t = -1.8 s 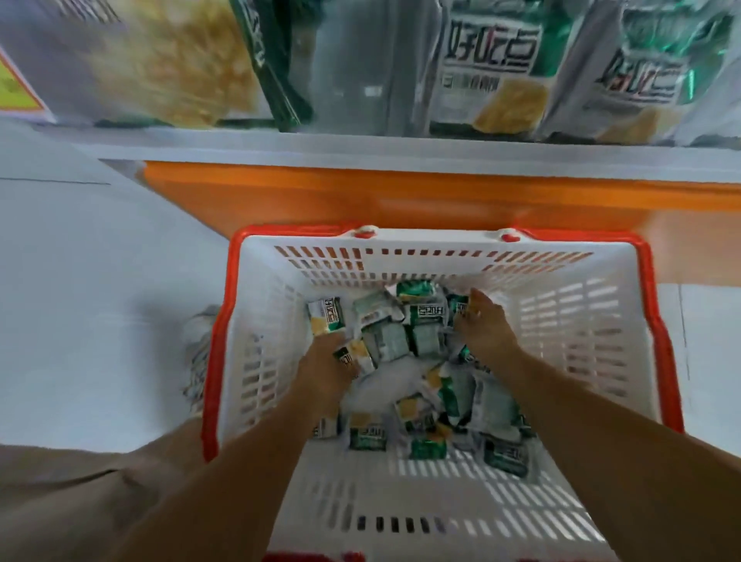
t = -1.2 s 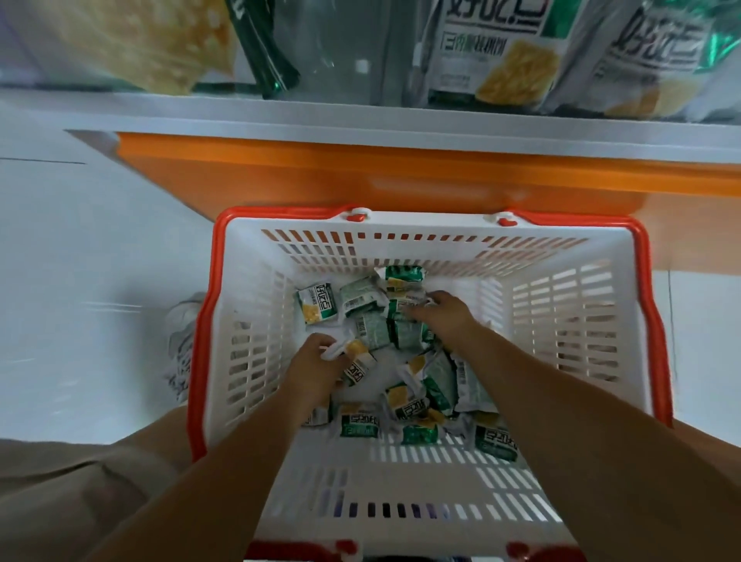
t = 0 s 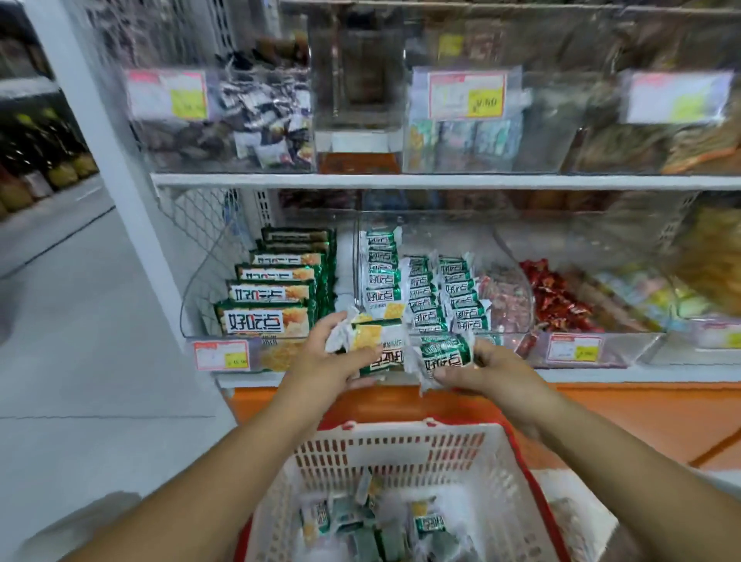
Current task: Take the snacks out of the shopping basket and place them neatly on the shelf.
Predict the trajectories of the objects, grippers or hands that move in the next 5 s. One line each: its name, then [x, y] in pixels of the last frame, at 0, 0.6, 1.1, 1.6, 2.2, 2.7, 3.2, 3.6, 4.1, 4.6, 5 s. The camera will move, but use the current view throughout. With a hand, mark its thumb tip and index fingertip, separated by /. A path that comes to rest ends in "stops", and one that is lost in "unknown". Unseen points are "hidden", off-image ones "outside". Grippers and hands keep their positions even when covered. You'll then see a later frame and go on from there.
small green-white biscuit packet: [443, 356] [391, 309] [387, 316] [388, 357] stops
small green-white biscuit packet: [376, 344] [314, 273] [332, 266] [365, 262] [388, 317] [386, 326] stops
small green-white biscuit packet: hidden hidden hidden [323, 264] [317, 270] [364, 279] [383, 276] [433, 247] [416, 244] stops
left hand: [382, 345]/[355, 305] [314, 274]/[288, 248] [338, 268]/[312, 245] [367, 264]/[335, 240] [316, 268]/[299, 242] [360, 281]/[350, 263] [363, 256]/[373, 243] [364, 274]/[344, 242] [373, 292]/[355, 255] [368, 319]/[359, 284] [350, 523]/[343, 493]
right hand: [426, 382]/[439, 362] [394, 311]/[401, 293] [386, 316]/[391, 297] [372, 269]/[373, 270] [388, 314]/[391, 304] [375, 267]/[373, 250] [383, 264]/[390, 250] [422, 244]/[438, 240] [413, 251]/[415, 233] [429, 248]/[433, 234] [427, 483]/[423, 476]

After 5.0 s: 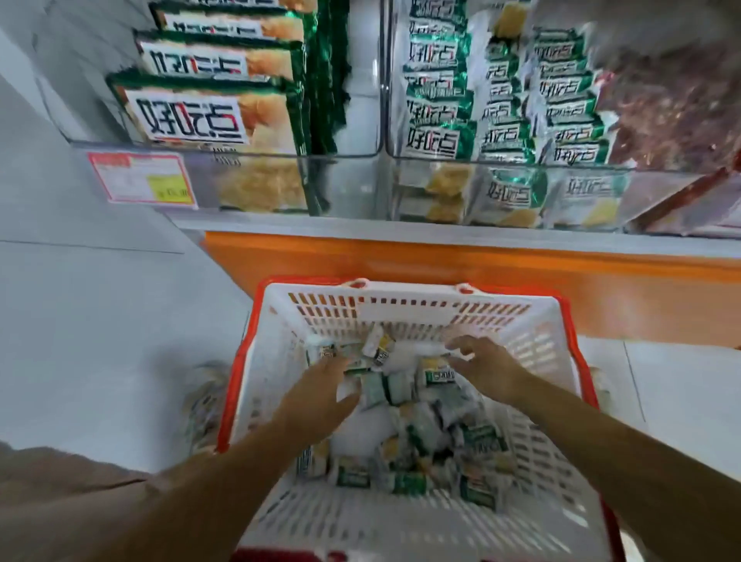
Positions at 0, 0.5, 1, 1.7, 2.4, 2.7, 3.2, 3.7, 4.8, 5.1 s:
small green-white biscuit packet: [437, 372] [432, 384] [394, 398] [438, 360] [555, 175] [584, 42] [505, 26] hidden outside outside
small green-white biscuit packet: hidden hidden hidden hidden [460, 174] [440, 47] outside outside [500, 61] [515, 17]
small green-white biscuit packet: [372, 389] [367, 390] [361, 393] [369, 336] [395, 138] [349, 31] outside outside [355, 2] outside
left hand: [358, 390]/[352, 358] [366, 406]/[356, 386] [372, 392]/[345, 395] [395, 347]/[367, 316] [493, 153]/[359, 96] [449, 15]/outside outside outside outside outside
right hand: [450, 358]/[445, 348] [432, 384]/[443, 370] [390, 396]/[404, 391] [446, 372]/[443, 364] [575, 190]/[555, 163] [576, 67]/outside [510, 23]/outside outside [504, 55]/[555, 21] outside

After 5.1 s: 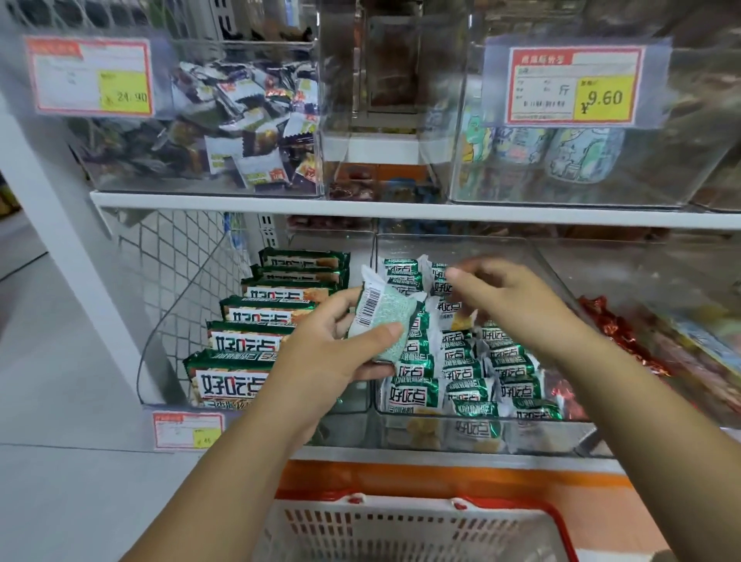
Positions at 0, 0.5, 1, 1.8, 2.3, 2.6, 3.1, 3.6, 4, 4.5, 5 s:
small green-white biscuit packet: [383, 314] [443, 349] [445, 363] [425, 352] [473, 319] [453, 324] stops
small green-white biscuit packet: hidden hidden hidden hidden hidden hidden hidden outside outside outside [512, 504]
small green-white biscuit packet: hidden hidden hidden hidden hidden hidden hidden hidden hidden outside [411, 477]
left hand: [395, 329]/[389, 296] [440, 372]/[429, 335] [447, 376]/[426, 311] [418, 345]/[418, 325] [391, 350]/[370, 296] [389, 352]/[373, 302] outside/[369, 520] outside outside outside [434, 531]/[402, 451]
right hand: [446, 271]/[442, 271] [479, 365]/[460, 337] [471, 378]/[460, 339] [430, 371]/[429, 343] [480, 330]/[487, 299] [460, 330]/[462, 305] [449, 525]/[438, 511] outside outside outside [508, 528]/[506, 474]

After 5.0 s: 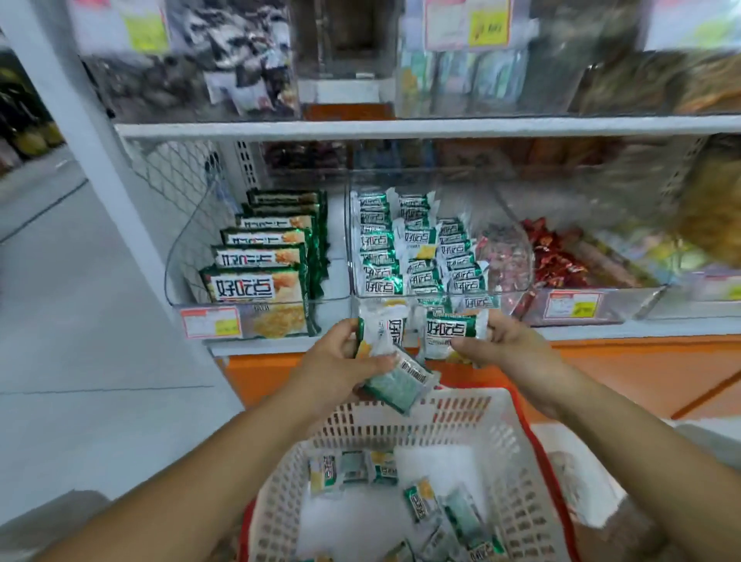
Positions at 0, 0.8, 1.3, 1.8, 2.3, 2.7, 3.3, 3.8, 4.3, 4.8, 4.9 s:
small green-white biscuit packet: [452, 335] [418, 249] hidden hidden hidden hidden [418, 242] stops
small green-white biscuit packet: [401, 381] [350, 242] [368, 242] [388, 252] [385, 260] [390, 263] [453, 204] [424, 262] hidden hidden hidden
small green-white biscuit packet: [382, 328] [319, 210] [335, 212] [344, 226] [335, 218] [335, 223] [329, 227] [347, 234] [396, 245] [436, 274] [432, 273]
left hand: [398, 352]/[376, 317] [341, 227]/[323, 206] [361, 231]/[347, 213] [376, 244]/[354, 223] [358, 232]/[350, 218] [371, 233]/[352, 221] [348, 222]/[322, 214] [359, 233]/[349, 211] [401, 248]/[387, 233] [362, 270]/[347, 234] [361, 269]/[348, 234]
right hand: [447, 345]/[451, 326] [419, 251]/[422, 230] [378, 243]/[376, 224] [386, 259]/[389, 238] [391, 268]/[389, 229] [402, 274]/[392, 213] [448, 217]/[457, 186] [424, 263]/[426, 236] [408, 246]/[399, 224] [437, 268]/[440, 260] [434, 266]/[437, 256]

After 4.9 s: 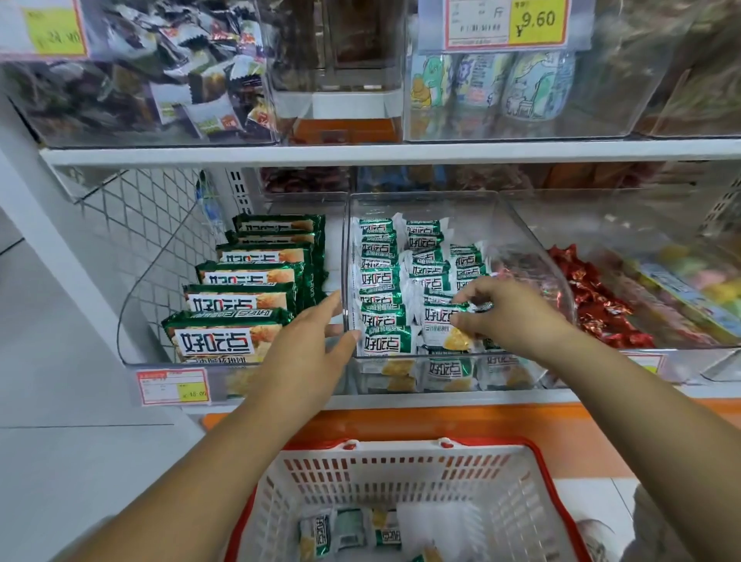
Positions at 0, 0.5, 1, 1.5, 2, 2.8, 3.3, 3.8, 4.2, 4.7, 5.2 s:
small green-white biscuit packet: hidden outside outside outside outside [432, 506] [480, 329] [443, 340] stops
small green-white biscuit packet: [386, 527] [386, 527] [386, 527] [386, 527] [393, 545] [394, 495] [340, 324] [336, 300] [379, 319] [414, 337] [480, 223]
left hand: [359, 325]/[345, 279] [359, 327]/[345, 280] [343, 520]/[352, 496] [369, 535]/[352, 505] [386, 554]/[376, 538] [423, 514]/[405, 484] [348, 316]/[339, 294] [341, 292]/[336, 272] [382, 315]/[377, 286] [400, 324]/[391, 302] [365, 291]/[343, 247]
right hand: [449, 317]/[453, 305] [444, 319]/[452, 283] [457, 547]/[446, 527] outside/[444, 538] outside [432, 516]/[453, 514] [487, 333]/[491, 307] [441, 344]/[450, 314] [432, 303]/[428, 280] [405, 345]/[408, 310] [481, 234]/[482, 203]

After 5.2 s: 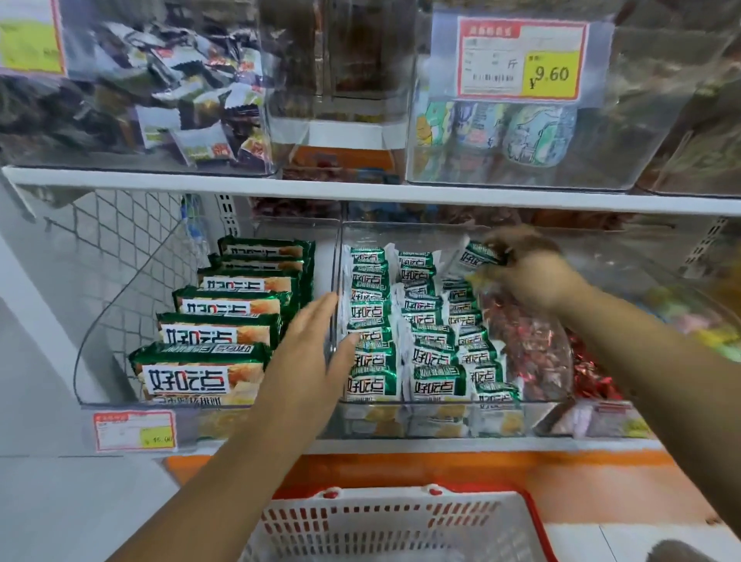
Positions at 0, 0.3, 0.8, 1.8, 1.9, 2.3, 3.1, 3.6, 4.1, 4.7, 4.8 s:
small green-white biscuit packet: [475, 261] [464, 253] [459, 271] [459, 271] [459, 271] [459, 271] [459, 271] [459, 271] [459, 271] hidden hidden
small green-white biscuit packet: outside outside outside outside outside outside [442, 558] [466, 411] [452, 352] [460, 278] [459, 279]
small green-white biscuit packet: outside outside outside outside outside outside [374, 532] [378, 408] [385, 329] [351, 290] [360, 293]
left hand: [356, 329]/[335, 281] [352, 327]/[334, 279] [356, 335]/[336, 282] outside outside outside [421, 529]/[387, 477] [408, 390]/[391, 361] [410, 337]/[388, 305] [361, 294]/[348, 261] [363, 297]/[349, 268]
right hand: [475, 271]/[476, 239] [466, 259]/[458, 234] [456, 263]/[449, 236] outside outside outside outside/[431, 514] [477, 405]/[456, 407] [439, 348]/[428, 315] [463, 284]/[450, 264] [460, 282]/[449, 266]

